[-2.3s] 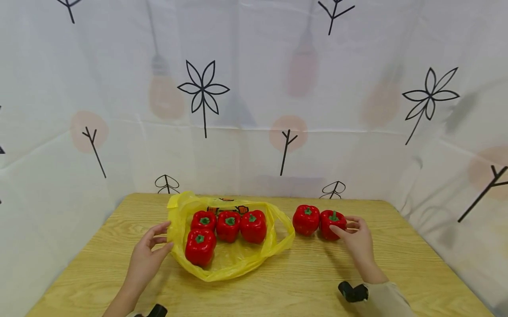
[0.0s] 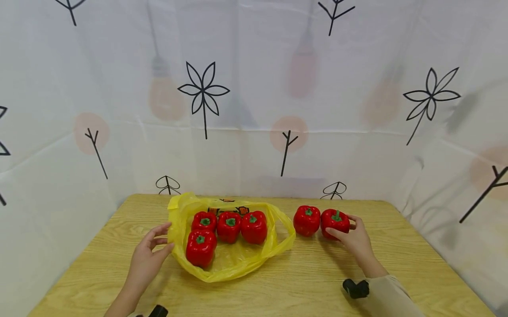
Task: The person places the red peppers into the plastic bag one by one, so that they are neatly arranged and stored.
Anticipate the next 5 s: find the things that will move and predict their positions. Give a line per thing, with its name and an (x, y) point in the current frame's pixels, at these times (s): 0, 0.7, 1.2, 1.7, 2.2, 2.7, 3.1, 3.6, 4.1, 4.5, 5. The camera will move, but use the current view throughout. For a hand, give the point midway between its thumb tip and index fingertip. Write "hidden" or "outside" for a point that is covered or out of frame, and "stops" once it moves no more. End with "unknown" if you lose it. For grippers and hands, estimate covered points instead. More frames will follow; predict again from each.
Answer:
red bell pepper: (335, 224) (336, 219) (332, 217) (322, 216) (313, 216) (302, 218) (292, 219) (283, 223) (275, 225) (267, 229) (255, 236)
right hand: (346, 223) (348, 217) (344, 215) (334, 214) (324, 214) (313, 216) (303, 217) (293, 221) (284, 224) (276, 228) (264, 234)

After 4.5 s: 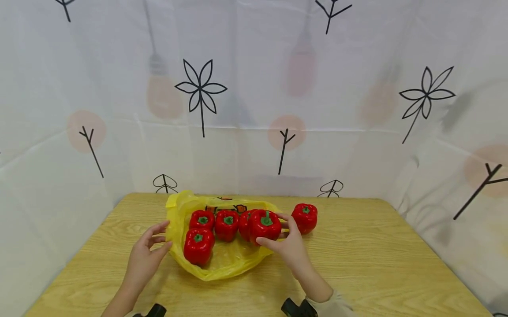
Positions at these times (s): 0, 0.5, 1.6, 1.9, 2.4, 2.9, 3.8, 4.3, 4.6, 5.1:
red bell pepper: (265, 227) (253, 234) (230, 244) (228, 246) (224, 248) stops
right hand: (274, 226) (261, 232) (237, 244) (236, 246) (234, 251) (239, 249) (253, 243) (264, 240) (272, 237) (285, 234)

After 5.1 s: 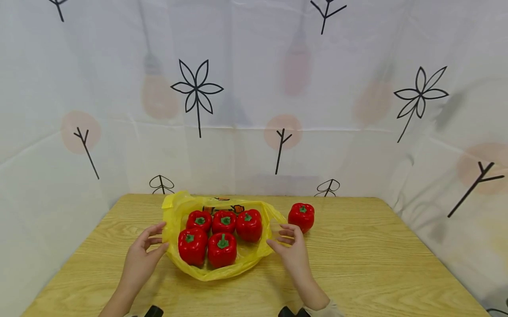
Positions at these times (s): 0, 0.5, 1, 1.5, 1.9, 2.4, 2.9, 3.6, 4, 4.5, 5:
right hand: (282, 234) (290, 230) (298, 228) (309, 226) (317, 224) (320, 219) (316, 217) (316, 218) (318, 214) (318, 209) (311, 209)

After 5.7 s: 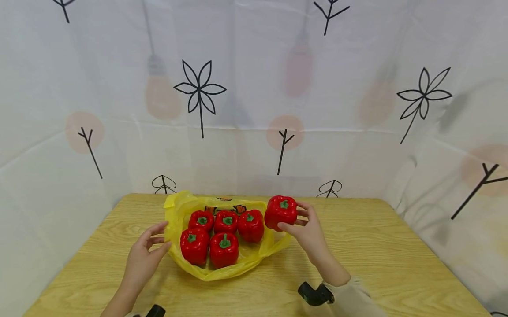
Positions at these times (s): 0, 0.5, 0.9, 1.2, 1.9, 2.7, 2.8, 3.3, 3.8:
red bell pepper: (281, 213) (268, 219) (260, 227) (254, 235) (252, 241) stops
right hand: (295, 213) (281, 220) (272, 227) (265, 234) (263, 242) (264, 242) (265, 239) (272, 231) unknown

